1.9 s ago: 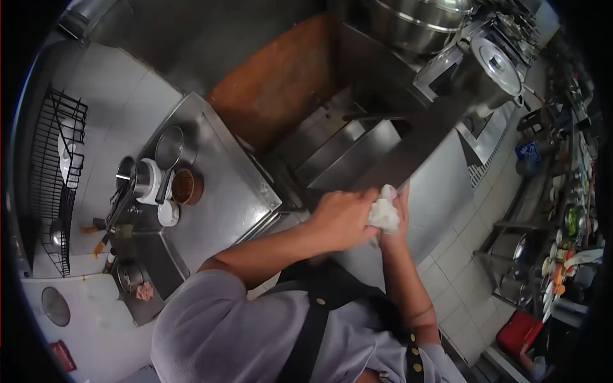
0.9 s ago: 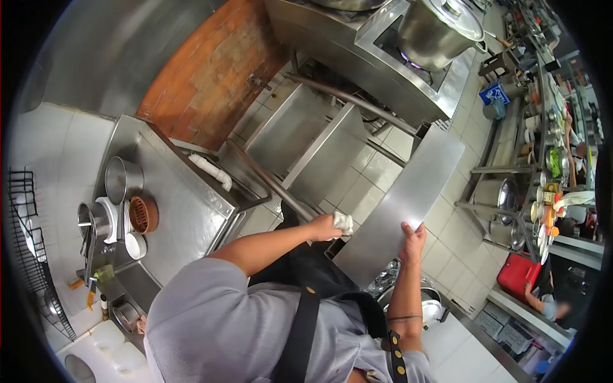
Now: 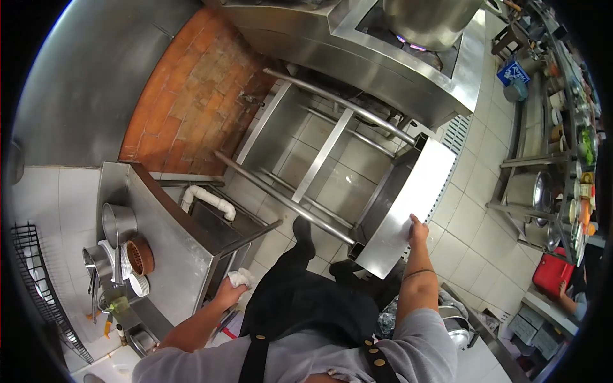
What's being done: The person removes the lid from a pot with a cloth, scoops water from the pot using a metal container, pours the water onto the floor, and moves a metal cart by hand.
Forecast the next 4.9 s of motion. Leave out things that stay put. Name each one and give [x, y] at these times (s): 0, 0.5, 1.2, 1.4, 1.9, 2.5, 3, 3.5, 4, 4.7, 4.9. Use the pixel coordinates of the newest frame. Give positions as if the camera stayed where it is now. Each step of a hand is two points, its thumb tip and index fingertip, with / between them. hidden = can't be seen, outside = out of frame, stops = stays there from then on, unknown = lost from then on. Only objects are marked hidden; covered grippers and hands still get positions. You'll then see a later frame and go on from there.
white cloth: [241, 279] [270, 272] [333, 293] [337, 287] [433, 272] [548, 66] outside hidden [537, 52] [476, 15] [498, 8]
round metal pot lid: outside outside outside outside outside outside outside hidden [531, 52] [469, 20] [470, 21]
left hand: [247, 288]/[248, 280] [273, 282]/[268, 268] [318, 305]/[317, 285] [325, 296]/[328, 273] [414, 314]/[423, 289] [332, 296]/[328, 280] [363, 300]/[352, 288] [354, 301]/[342, 292] [355, 223]/[347, 206] outside outside
right hand: [413, 214]/[413, 218] [372, 259]/[383, 246] [345, 308]/[359, 292] [361, 313]/[374, 295] [445, 262]/[425, 258] [556, 73]/[547, 61] outside unknown

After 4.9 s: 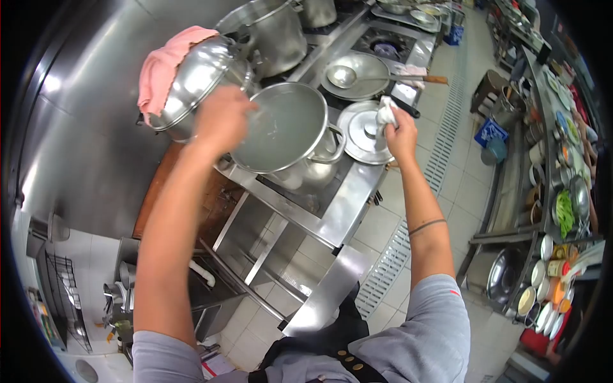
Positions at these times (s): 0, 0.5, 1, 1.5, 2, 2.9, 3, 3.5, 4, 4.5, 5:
white cloth: [386, 115] [419, 158] [396, 152] [368, 130] [416, 305] outside outside outside [166, 340] [135, 314] [133, 310]
round metal pot lid: [370, 131] [370, 131] [370, 131] [374, 151] [402, 316] outside outside hidden hidden hidden hidden
left hand: [239, 117]/[254, 110] [215, 264]/[213, 267] [255, 325]/[252, 320] [246, 350]/[243, 345] [238, 338]/[240, 336] [229, 301]/[232, 298] [231, 304]/[233, 301] [242, 357]/[248, 352] [161, 335]/[161, 334] [123, 306]/[131, 305] [125, 305]/[129, 302]
right hand: [392, 125]/[392, 109] [423, 160]/[431, 148] [394, 153]/[403, 143] [367, 143]/[369, 126] [408, 306]/[425, 292] outside outside outside [201, 367]/[196, 359] [158, 344]/[156, 339] [144, 330]/[142, 326]

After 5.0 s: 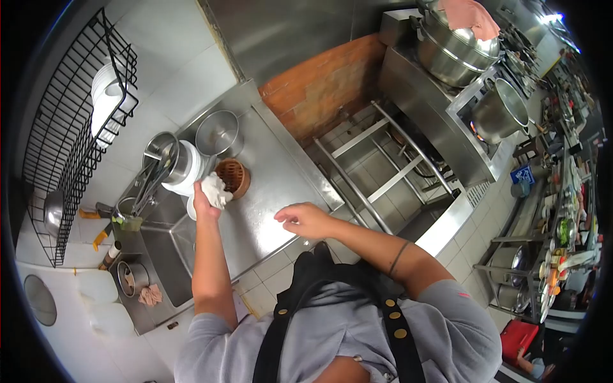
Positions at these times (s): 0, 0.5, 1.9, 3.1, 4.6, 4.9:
white cloth: [216, 191] [261, 212] [530, 198] [304, 299] [339, 251] [342, 240]
metal saucepan with long handle: [219, 135] [250, 125] [513, 91] [508, 95] [353, 152] [307, 164]
left hand: [201, 179]/[214, 174] [246, 193]/[244, 189] [538, 213]/[541, 216] [304, 292]/[287, 281] [348, 243]/[349, 238] [340, 212]/[343, 207]
right hand: [286, 225]/[279, 216] [240, 181]/[238, 179] [524, 99]/[523, 100] [515, 89]/[515, 86] [415, 172]/[428, 165] [355, 186]/[369, 179]

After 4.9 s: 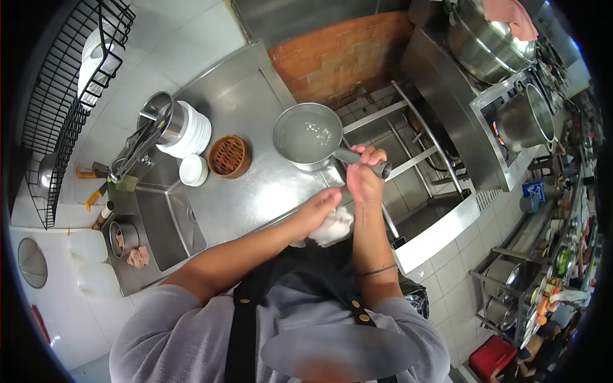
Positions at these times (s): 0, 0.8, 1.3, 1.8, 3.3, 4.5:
white cloth: [333, 226] [309, 231] [231, 233] [290, 191] [338, 155] [339, 155]
metal saucepan with long handle: [307, 136] [302, 170] [325, 168] [484, 217] [505, 217] [507, 219]
left hand: [336, 195]/[341, 190] [320, 203]/[329, 211] [235, 219]/[243, 211] [297, 194]/[295, 176] [347, 163]/[348, 154] [347, 163]/[347, 154]
right hand: [355, 169]/[374, 163] [320, 215]/[311, 215] [312, 223]/[312, 219] [456, 258]/[459, 248] [499, 223]/[500, 225] [501, 224]/[503, 225]

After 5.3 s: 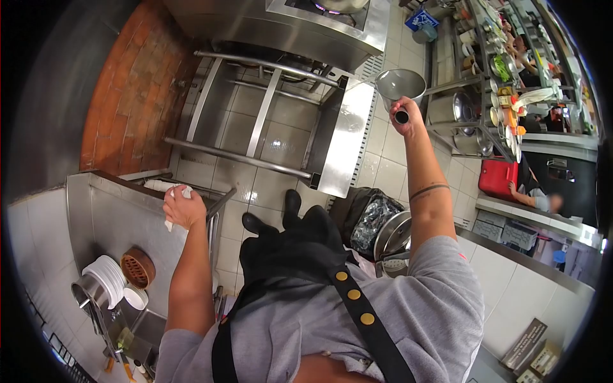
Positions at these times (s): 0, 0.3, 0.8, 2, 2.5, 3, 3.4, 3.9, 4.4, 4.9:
metal saucepan with long handle: [400, 88] [402, 84] [405, 76] [385, 169] [359, 213] [351, 224] [350, 225] [356, 226] [360, 226] [363, 223]
right hand: [397, 101]/[400, 101] [398, 97]/[400, 96] [398, 89]/[402, 89] [376, 208]/[377, 202] [343, 243]/[347, 240] [334, 253]/[336, 250] [332, 253]/[335, 250] [336, 258]/[341, 252] [339, 258]/[343, 253] [342, 256]/[345, 250]

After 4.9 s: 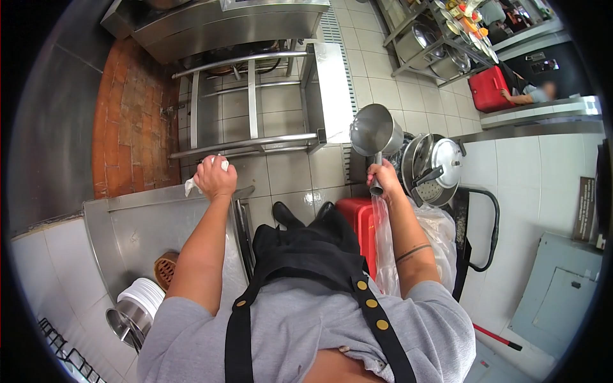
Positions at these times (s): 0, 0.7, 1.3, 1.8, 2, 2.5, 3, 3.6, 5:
metal saucepan with long handle: [375, 130] [371, 127] [368, 125] [368, 126] [369, 123] [374, 113] [374, 115] [392, 132] outside
right hand: [371, 170]/[372, 165] [366, 168]/[368, 162] [364, 168]/[365, 160] [362, 169]/[364, 158] [363, 167]/[365, 155] [365, 158]/[371, 144] [366, 159]/[369, 148] [384, 160]/[384, 159] outside

